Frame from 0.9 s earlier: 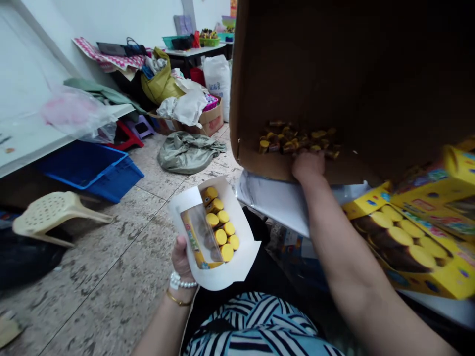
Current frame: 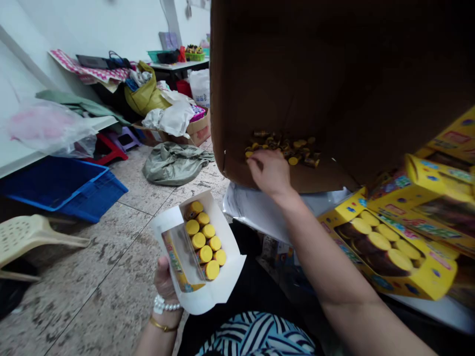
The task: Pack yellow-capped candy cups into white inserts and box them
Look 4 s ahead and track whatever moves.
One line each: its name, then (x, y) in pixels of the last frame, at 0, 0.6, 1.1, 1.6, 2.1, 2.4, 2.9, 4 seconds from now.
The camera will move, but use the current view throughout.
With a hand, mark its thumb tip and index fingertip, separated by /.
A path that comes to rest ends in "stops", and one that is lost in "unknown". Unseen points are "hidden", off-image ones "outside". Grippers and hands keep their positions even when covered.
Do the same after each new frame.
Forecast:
white-lined candy box with window: (197, 253) (200, 252) (213, 264) (209, 260) (205, 255) (213, 261) (208, 254) (192, 260)
yellow-capped candy cup: hidden hidden hidden (245, 194) (224, 208) (208, 219) (200, 215) (188, 216)
yellow-capped candy cup: hidden hidden (211, 222) (204, 227) (198, 231) (201, 229) (204, 228) (192, 231)
left hand: (163, 255)/(187, 229) (168, 255)/(193, 231) (174, 261)/(199, 235) unknown
right hand: (250, 160)/(247, 161) (260, 176)/(257, 172) (203, 224)/(202, 214) (250, 192)/(248, 182) (272, 206)/(263, 191) (209, 221)/(204, 218) (234, 178)/(232, 181) (200, 294)/(201, 287)

